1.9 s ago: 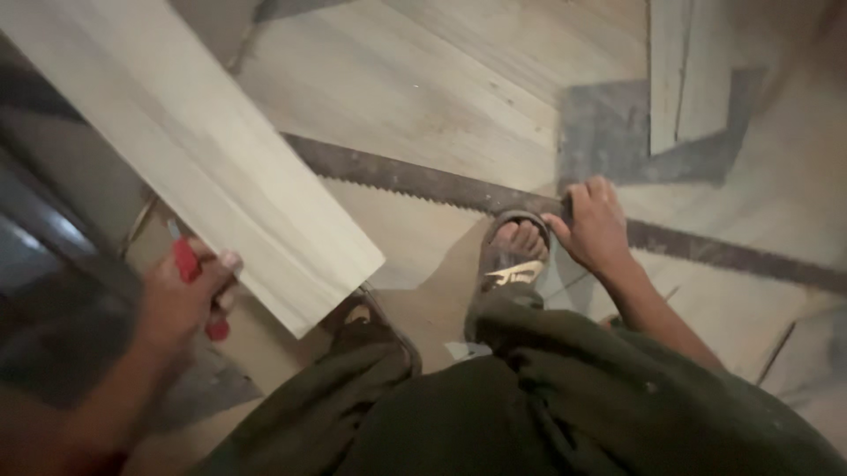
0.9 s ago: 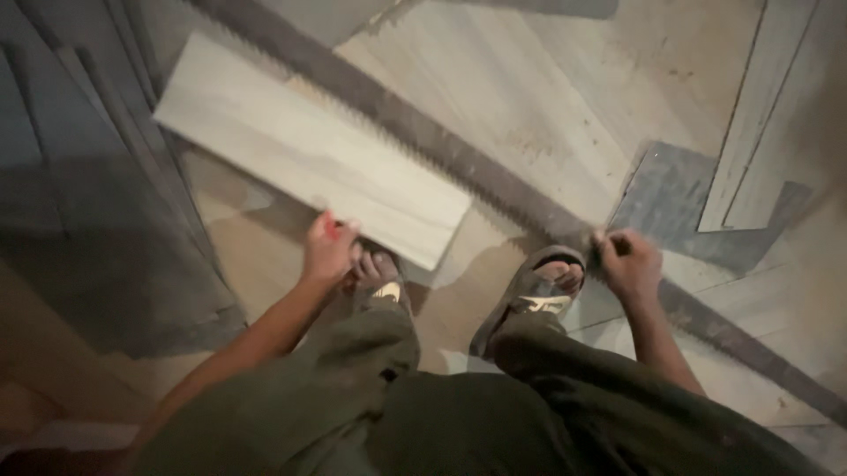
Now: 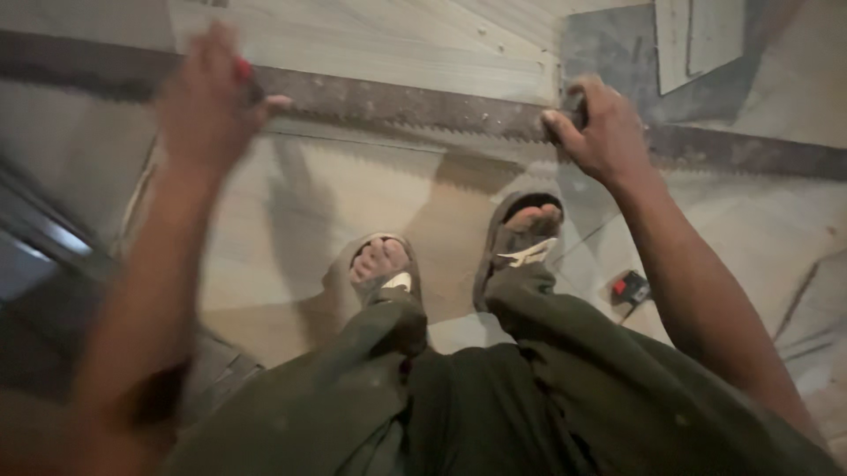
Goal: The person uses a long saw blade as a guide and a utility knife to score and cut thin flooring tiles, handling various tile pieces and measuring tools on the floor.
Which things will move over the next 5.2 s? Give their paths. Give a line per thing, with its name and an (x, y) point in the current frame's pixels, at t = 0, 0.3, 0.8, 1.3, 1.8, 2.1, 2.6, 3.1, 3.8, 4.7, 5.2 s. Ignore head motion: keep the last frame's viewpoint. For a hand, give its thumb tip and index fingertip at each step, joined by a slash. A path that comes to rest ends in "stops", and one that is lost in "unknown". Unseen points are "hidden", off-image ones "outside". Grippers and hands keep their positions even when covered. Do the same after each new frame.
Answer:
long rusty saw blade: (457, 112) (474, 115) (457, 133) (468, 138) (473, 143) (449, 145) (436, 151) (433, 150) (441, 148) (468, 150) (433, 142)
red utility knife: (244, 70) (266, 60) (287, 122) (230, 96) (235, 95) (229, 99) (244, 118) (252, 123) (253, 122) (255, 117) (256, 115)
left hand: (284, 104)/(233, 42) (281, 126)/(254, 21) (301, 168)/(273, 85) (259, 155)/(218, 73) (264, 153)/(223, 79) (255, 155)/(218, 85) (266, 157)/(240, 90) (270, 150)/(247, 82) (266, 142)/(245, 95) (273, 141)/(243, 82) (275, 141)/(245, 82)
right hand: (549, 118)/(574, 97) (526, 138)/(557, 63) (535, 154)/(572, 87) (546, 166)/(558, 121) (554, 139)/(580, 91) (537, 165)/(555, 118) (540, 171)/(555, 119) (535, 161)/(550, 129) (543, 156)/(569, 124) (554, 186)/(568, 140) (548, 179)/(559, 135)

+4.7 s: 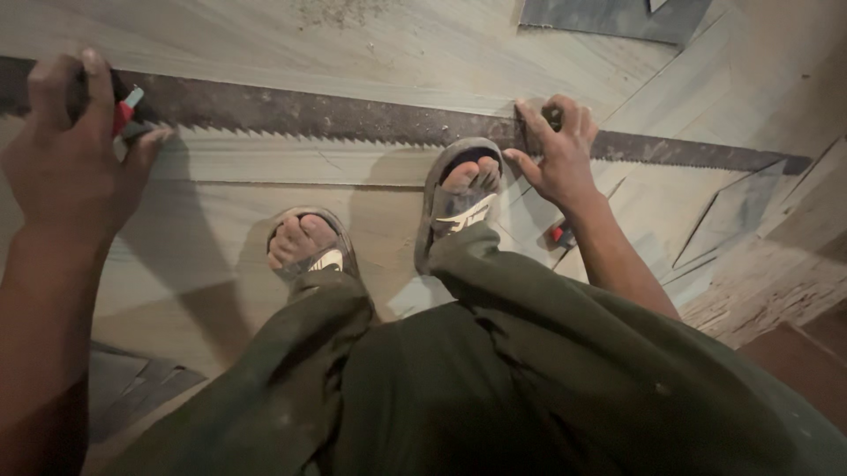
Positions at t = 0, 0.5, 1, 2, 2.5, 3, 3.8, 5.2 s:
long rusty saw blade: (410, 124) (358, 118) (346, 117) (387, 125) (412, 126) (409, 128) (351, 136) (351, 136)
red utility knife: (123, 115) (125, 111) (81, 111) (136, 128) (124, 124) (151, 139) (113, 163) (213, 152)
left hand: (160, 142)/(90, 70) (163, 141)/(94, 67) (147, 151)/(46, 72) (158, 147)/(122, 88) (163, 133)/(123, 73) (166, 152)/(124, 108) (144, 167)/(95, 127) (214, 158)/(221, 96)
right hand: (508, 156)/(520, 105) (500, 148)/(508, 98) (499, 145)/(516, 111) (511, 153)/(526, 121) (512, 159)/(535, 121) (515, 157)/(537, 122) (504, 158)/(526, 125) (293, 215)/(237, 157)

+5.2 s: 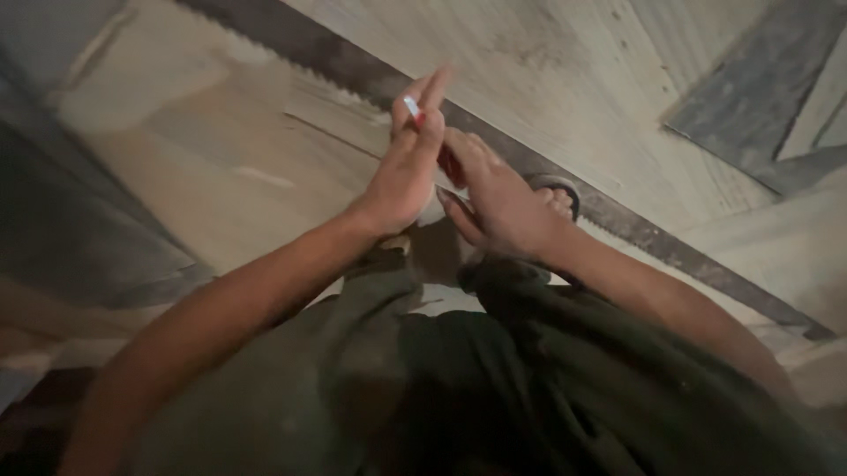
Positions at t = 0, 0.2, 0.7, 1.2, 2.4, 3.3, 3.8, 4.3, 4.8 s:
red utility knife: (420, 119) (405, 95) (375, 17) (360, 22) (750, 137) (678, 181) (679, 186) (634, 176) (448, 124)
left hand: (428, 126)/(443, 74) (428, 118)/(405, 54) (377, 123)/(343, 39) (364, 121)/(343, 40) (618, 180)/(634, 106) (650, 190)/(654, 175) (645, 189)/(649, 182) (628, 181)/(609, 181) (421, 121)/(431, 112)
right hand: (451, 199)/(439, 132) (435, 138)/(417, 81) (400, 46)/(407, 25) (390, 46)/(399, 34) (721, 187)/(770, 117) (681, 203)/(796, 173) (682, 202)/(792, 172) (678, 209)/(783, 179) (650, 192)/(696, 151)

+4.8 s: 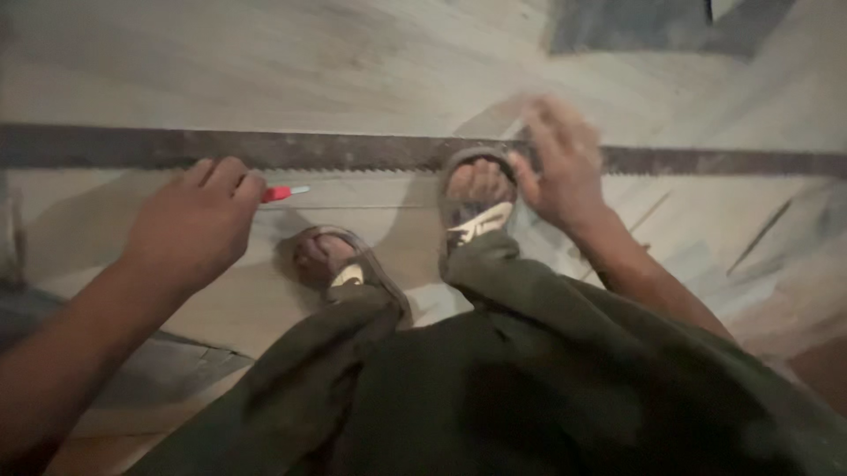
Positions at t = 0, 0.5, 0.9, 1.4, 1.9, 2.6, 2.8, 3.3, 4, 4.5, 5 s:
long rusty saw blade: (417, 153) (417, 153) (417, 153) (417, 153) (417, 153) (417, 153) (417, 153) (417, 153) (370, 138) (364, 146) (364, 146)
red utility knife: (274, 194) (289, 141) (293, 116) (298, 116) (311, 139) (216, 94) (184, 91) (239, 127) (231, 115) (227, 97) (237, 79)
light wood-grain flooring tile: (347, 186) (347, 186) (347, 186) (347, 186) (347, 186) (347, 186) (347, 186) (347, 186) (298, 180) (284, 183) (279, 136)
narrow light tile strip: hidden hidden (347, 131) (346, 128) (351, 126) (466, 71) (499, 55) outside stops
left hand: (241, 207)/(250, 191) (256, 135)/(259, 114) (257, 129)/(262, 111) (255, 134)/(269, 110) (266, 141)/(287, 125) (209, 96)/(193, 84) (174, 101)/(158, 103) (217, 153)/(206, 112) (232, 140)/(215, 131) (231, 115)/(216, 111) (223, 82)/(222, 86)
right hand: (512, 161)/(530, 108) (423, 165)/(447, 112) (418, 165)/(440, 117) (420, 161)/(444, 112) (438, 138)/(435, 122) outside outside (407, 157)/(427, 109) (428, 128)/(427, 124) (427, 126)/(439, 126) (426, 96)/(432, 97)

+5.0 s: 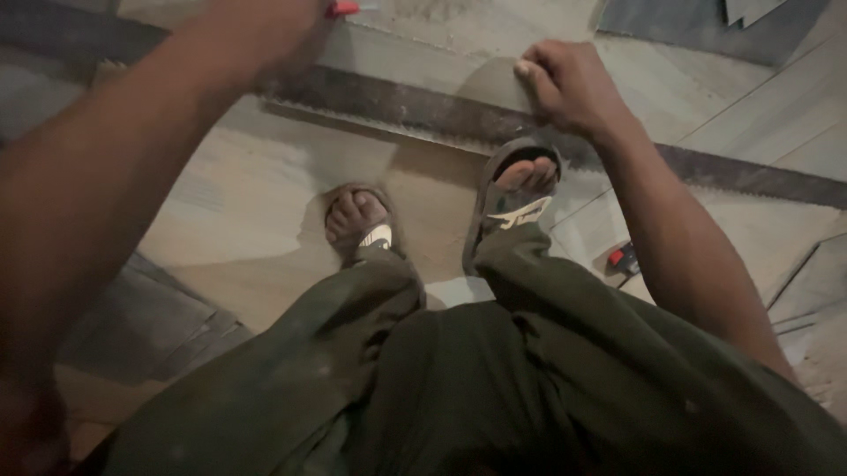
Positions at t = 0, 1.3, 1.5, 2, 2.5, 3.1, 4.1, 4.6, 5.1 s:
long rusty saw blade: (443, 112) (484, 98) (479, 98) (460, 90) (465, 80) (448, 101) (488, 102) (469, 92) (246, 18)
red utility knife: (340, 9) (241, 68) (237, 68) (302, 49) (164, 55) (230, 86) (231, 67) (234, 52) (265, 75)
light wood-grain flooring tile: (390, 66) (397, 110) stops
left hand: (327, 8)/(322, 15) (248, 89)/(230, 9) (244, 85)/(224, 22) (304, 67)/(267, 44) (277, 60)/(258, 11) (236, 100)/(209, 56) (229, 84)/(200, 42) (233, 70)/(209, 25) (279, 79)/(266, 65)
right hand: (524, 66)/(527, 69) (581, 148)/(617, 103) (580, 147)/(611, 106) (579, 142)/(605, 103) (563, 128)/(591, 89) (578, 152)/(604, 114) (584, 151)/(610, 116) (574, 152)/(600, 116) (595, 120)/(603, 95)

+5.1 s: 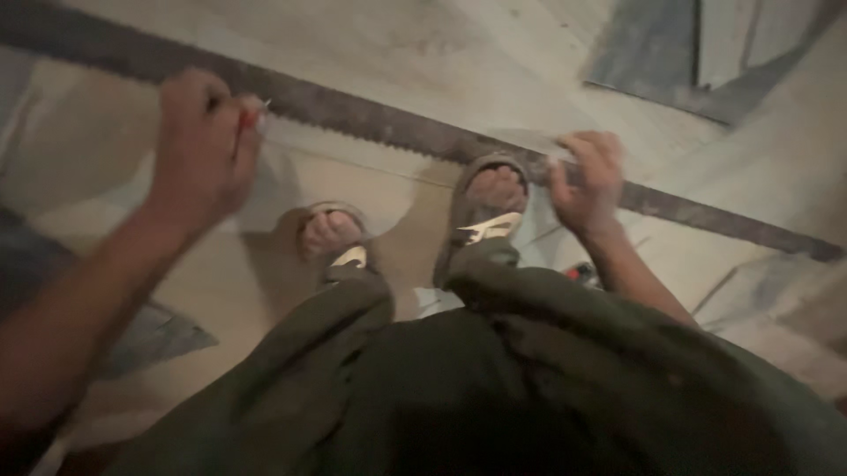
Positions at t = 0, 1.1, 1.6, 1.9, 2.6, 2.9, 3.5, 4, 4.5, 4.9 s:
red utility knife: (250, 118) (268, 73) (253, 73) (380, 111) (559, 123) (563, 13) (590, 159) (589, 169) (589, 170) (590, 178)
left hand: (263, 122)/(252, 109) (280, 160)/(229, 76) (279, 160)/(222, 77) (270, 152)/(221, 70) (377, 149)/(368, 85) (581, 37)/(561, 51) (559, 187)/(557, 162) (555, 188)/(556, 168) (565, 198)/(557, 171) (564, 189)/(564, 178)
right hand: (551, 163)/(556, 142) (295, 88)/(302, 69) (288, 94)/(292, 82) (409, 130)/(404, 107) (554, 147)/(557, 119) (577, 145)/(621, 69) (602, 174)/(676, 112) (597, 180)/(672, 120) (600, 182)/(675, 123) (600, 185)/(672, 130)

